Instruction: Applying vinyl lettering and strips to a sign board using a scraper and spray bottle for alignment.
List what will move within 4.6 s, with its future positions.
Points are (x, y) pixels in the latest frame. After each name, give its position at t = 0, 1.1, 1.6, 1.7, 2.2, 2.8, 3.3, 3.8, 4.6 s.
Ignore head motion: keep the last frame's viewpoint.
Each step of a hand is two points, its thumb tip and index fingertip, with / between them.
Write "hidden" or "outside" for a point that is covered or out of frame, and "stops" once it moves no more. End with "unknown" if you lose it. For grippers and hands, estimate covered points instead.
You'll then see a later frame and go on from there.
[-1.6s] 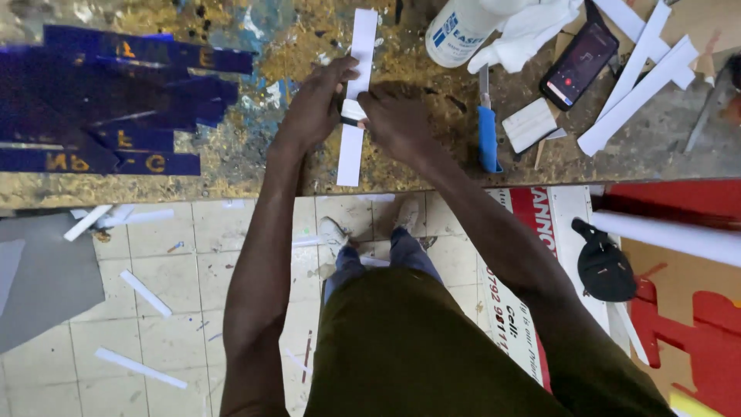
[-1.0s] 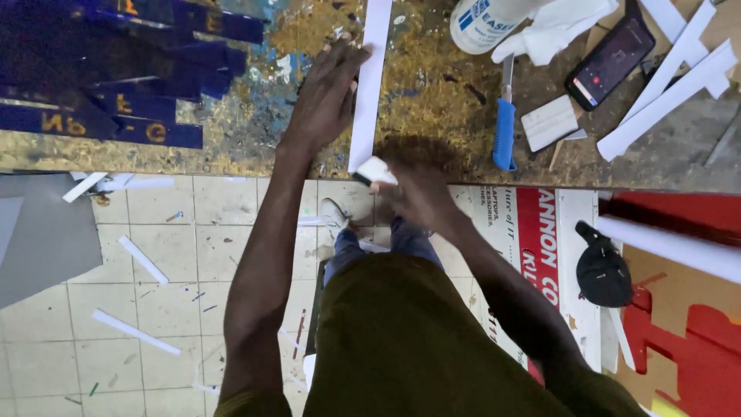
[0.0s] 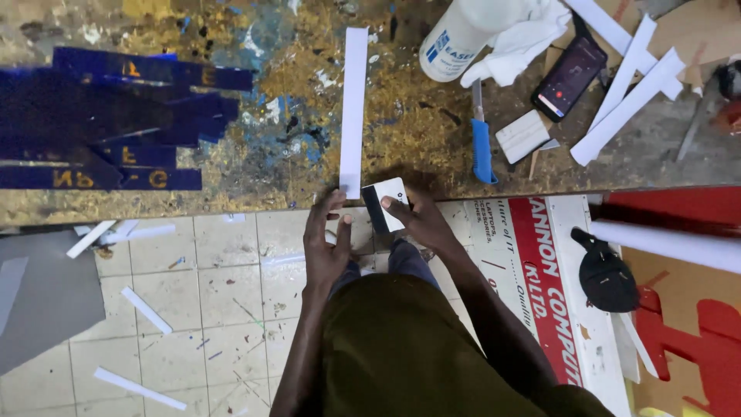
white squeegee card with black edge: (387, 205) (427, 164) (345, 53) outside (392, 106) (385, 150) (397, 197) (390, 196) (401, 171)
blue NRW - C strip with white back: (353, 114) (353, 114) (351, 102) (353, 98) (345, 110) (349, 105) (349, 109) (349, 113) (375, 89)
left hand: (345, 215)/(337, 189) (406, 193)/(398, 174) (365, 168)/(355, 151) (367, 171)/(357, 153) (340, 146)/(337, 127) (336, 183)/(320, 168) (354, 177)/(327, 173) (354, 181)/(323, 174) (371, 172)/(373, 188)
right hand: (386, 201)/(388, 173) (425, 165)/(414, 133) (349, 62)/(348, 27) (362, 17)/outside (391, 90)/(408, 71) (390, 125)/(395, 127) (389, 166)/(370, 178) (387, 169)/(367, 180) (402, 163)/(384, 155)

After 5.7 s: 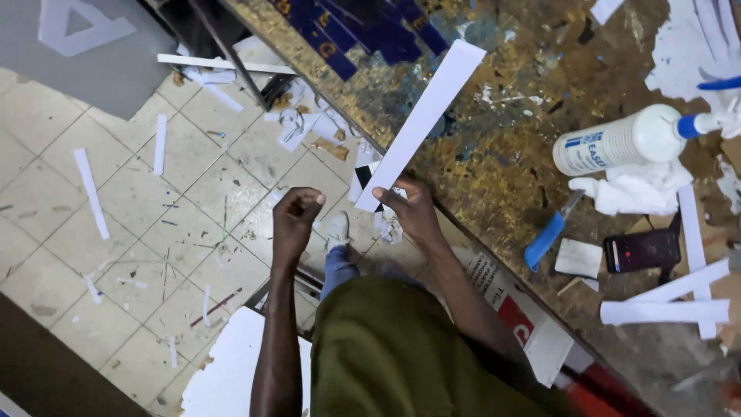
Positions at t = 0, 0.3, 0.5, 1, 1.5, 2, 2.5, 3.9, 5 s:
white squeegee card with black edge: (370, 180) (339, 272) (323, 327) (302, 349) (286, 285) (271, 227) (258, 173) (258, 195) (256, 189)
blue NRW - C strip with white back: (419, 127) (356, 193) (326, 248) (304, 278) (299, 272) (293, 202) (273, 146) (233, 182) (230, 188)
white-topped metal stool: (243, 373) (243, 373) (243, 373) (262, 379) (264, 376) (248, 283) (226, 173) (234, 168) (234, 168)
left hand: (325, 197)/(324, 195) (303, 265)/(296, 261) (316, 306)/(295, 302) (287, 313)/(251, 311) (266, 286)/(253, 295) (268, 193)/(256, 198) (229, 89)/(220, 83) (221, 178)/(210, 172) (147, 190)/(149, 184)
right hand: (371, 189)/(371, 190) (350, 266)/(352, 266) (335, 314)/(337, 311) (315, 334)/(318, 333) (314, 310)/(322, 314) (307, 236)/(316, 241) (272, 182)/(276, 187) (265, 207)/(271, 208) (265, 198)/(268, 200)

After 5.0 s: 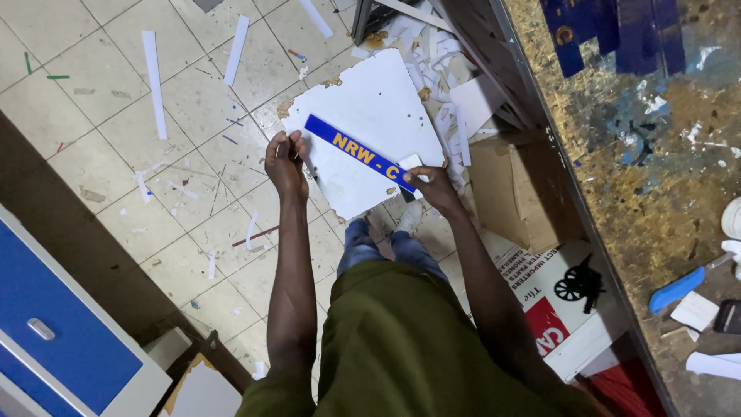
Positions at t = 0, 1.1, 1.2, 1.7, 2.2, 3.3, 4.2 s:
white squeegee card with black edge: (412, 171) (633, 257) (666, 271) (718, 303) (735, 290) (728, 290) (728, 290)
left hand: (285, 138)/(286, 131) (655, 281)/(656, 246) (668, 277)/(671, 251) (694, 290)/(691, 280) (688, 272)/(689, 260) (620, 69)/(611, 56) (635, 65)/(624, 52)
right hand: (404, 176)/(403, 177) (641, 266)/(638, 250) (676, 278)/(684, 263) (736, 301)/outside (732, 279)/outside (642, 148)/(649, 126) (658, 70)/(649, 67)

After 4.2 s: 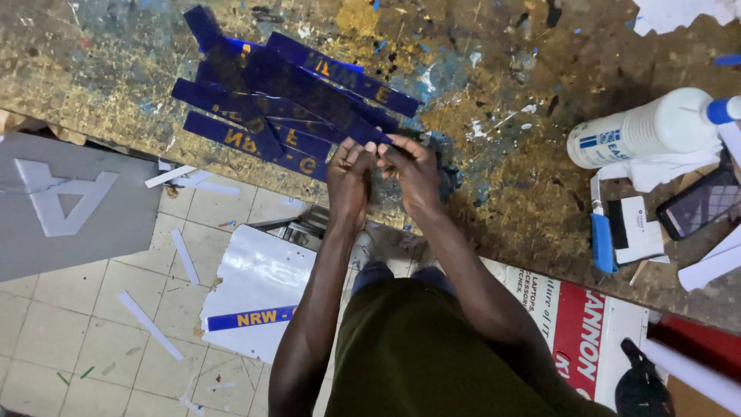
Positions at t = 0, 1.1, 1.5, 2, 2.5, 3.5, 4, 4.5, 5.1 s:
blue MFG - G strip: (318, 100) (386, 156) (441, 167) (453, 169) (430, 171) (452, 186) (451, 187) (471, 191) (476, 188)
white spray bottle with blue trigger: (646, 131) (646, 131) (646, 131) (646, 131) (646, 131) (646, 131) (646, 131) (646, 131) (692, 200)
left hand: (368, 151)/(361, 139) (428, 166)/(430, 172) (427, 164)/(429, 163) (398, 156)/(410, 157) (422, 186)/(414, 181) (402, 166)/(389, 168) (387, 180)/(391, 190) (541, 186)/(540, 152) (686, 236)/(659, 168)
right hand: (381, 147)/(384, 138) (471, 180)/(467, 183) (523, 192)/(519, 192) (534, 189)/(529, 188) (512, 182)/(507, 180) (541, 198)/(534, 199) (540, 171)/(540, 169) (598, 192)/(594, 182) outside

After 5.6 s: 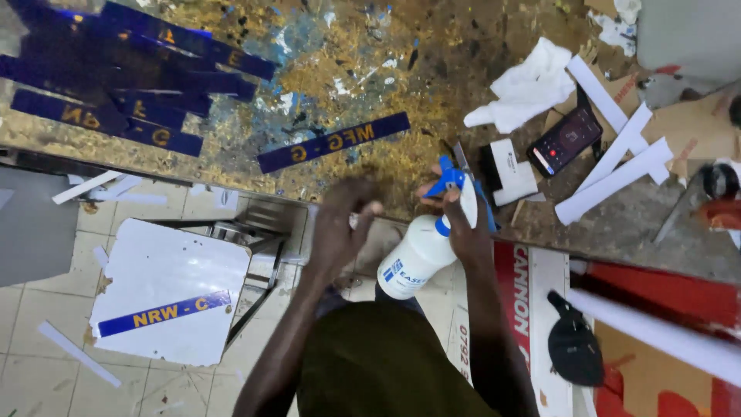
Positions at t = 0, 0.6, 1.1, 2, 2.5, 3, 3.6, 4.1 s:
white spray bottle with blue trigger: (417, 255) (401, 251) (416, 247) (405, 250) (406, 254) (397, 257) (376, 260) (362, 272)
left hand: (380, 207)/(372, 179) (403, 158)/(388, 124) (410, 158)/(410, 128) (414, 152)/(408, 121) (414, 154)/(416, 127) (324, 169)/(316, 143) (284, 181)/(275, 159) (286, 184)/(271, 161)
right hand: (451, 190)/(438, 164) (429, 191)/(414, 184) (439, 183)/(419, 187) (443, 193)/(426, 181) (441, 201)/(422, 188) (424, 203)/(414, 196) (412, 196)/(396, 196) (371, 207)/(360, 202)

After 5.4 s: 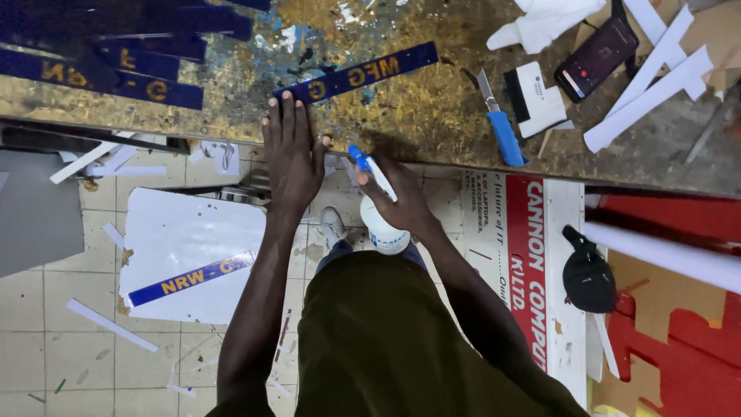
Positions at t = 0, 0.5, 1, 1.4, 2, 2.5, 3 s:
white spray bottle with blue trigger: (386, 222) (402, 227) (422, 221) (443, 212) (461, 205) (452, 209) (445, 215)
left hand: (330, 136)/(303, 103) (367, 135)/(359, 103) (399, 129)/(382, 91) (443, 116)/(445, 94) (425, 92)/(423, 44) (456, 99)/(441, 59) (439, 107)/(425, 64)
right hand: (366, 179)/(367, 146) (398, 174)/(387, 166) (430, 161)/(421, 151) (463, 150)/(457, 133) (470, 149)/(460, 137) (465, 155)/(461, 135) (463, 157)/(442, 153)

